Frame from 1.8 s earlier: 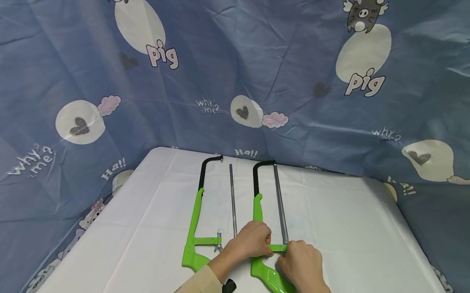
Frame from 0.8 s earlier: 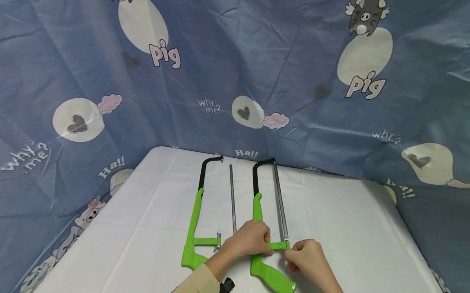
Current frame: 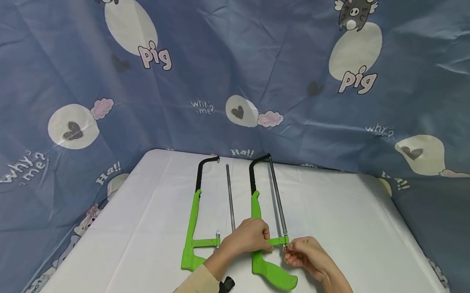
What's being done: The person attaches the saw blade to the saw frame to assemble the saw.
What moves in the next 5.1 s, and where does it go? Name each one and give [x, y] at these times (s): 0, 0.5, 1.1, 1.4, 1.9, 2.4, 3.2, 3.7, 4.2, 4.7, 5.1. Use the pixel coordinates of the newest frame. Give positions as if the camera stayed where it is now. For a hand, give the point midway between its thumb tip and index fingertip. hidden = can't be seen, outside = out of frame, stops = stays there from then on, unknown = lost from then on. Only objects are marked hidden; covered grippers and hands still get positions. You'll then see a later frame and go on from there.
green hacksaw with blade: [256, 211] [256, 210] [256, 211] [256, 211] [256, 209] [258, 212] [258, 212] [257, 212] [261, 212] [275, 215] [281, 214]
left hand: [265, 247] [265, 246] [264, 247] [263, 248] [262, 234] [254, 212] [252, 216] [251, 217] [256, 218] [269, 221] [276, 221]
right hand: [283, 251] [282, 251] [280, 251] [281, 253] [281, 253] [281, 250] [281, 250] [280, 250] [284, 253] [299, 258] [306, 258]

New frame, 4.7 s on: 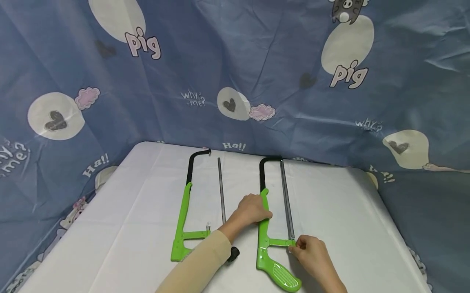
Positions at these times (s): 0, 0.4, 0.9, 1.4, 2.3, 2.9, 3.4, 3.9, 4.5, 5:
green hacksaw with blade: [265, 208] [271, 208] [277, 210] stops
left hand: [260, 214] [266, 215] [273, 215] [273, 216] [272, 216] [260, 205] [242, 199] [219, 199] [195, 198] [184, 202]
right hand: [288, 249] [295, 250] [302, 251] [302, 251] [301, 249] [291, 234] [274, 230] [259, 229] [239, 225] [226, 225]

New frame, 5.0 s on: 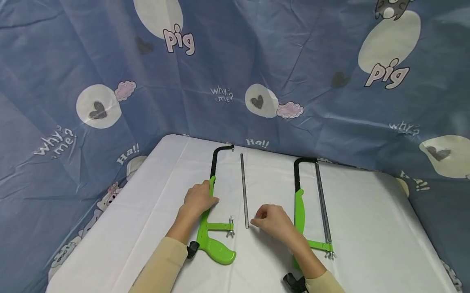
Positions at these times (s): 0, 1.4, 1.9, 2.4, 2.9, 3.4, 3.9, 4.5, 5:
thin metal saw blade: [245, 190] [243, 189] [244, 188] [242, 188] [244, 188] [245, 188] [253, 189] [251, 189] [255, 191]
right hand: [249, 221] [240, 218] [245, 220] [241, 216] [243, 215] [243, 213] [245, 216] [235, 204] [240, 213]

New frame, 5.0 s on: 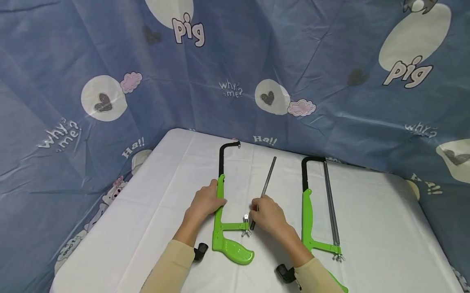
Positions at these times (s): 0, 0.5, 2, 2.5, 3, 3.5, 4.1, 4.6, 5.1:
thin metal saw blade: [264, 191] [270, 195] [266, 194] [251, 192] [251, 191] [247, 192] stops

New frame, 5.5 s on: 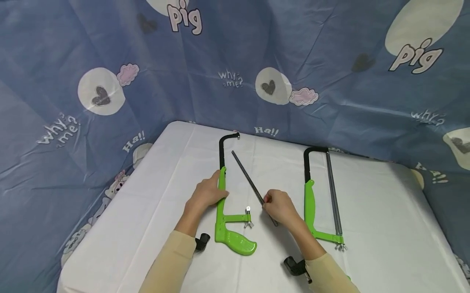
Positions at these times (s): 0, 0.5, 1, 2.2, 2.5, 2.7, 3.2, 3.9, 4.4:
thin metal saw blade: [254, 188] [252, 174] [250, 173] [247, 171] [247, 171] [247, 171] [247, 169] [246, 169] [243, 172]
right hand: [261, 205] [255, 194] [252, 190] [248, 188] [247, 187] [248, 188] [247, 184] [245, 184] [242, 191]

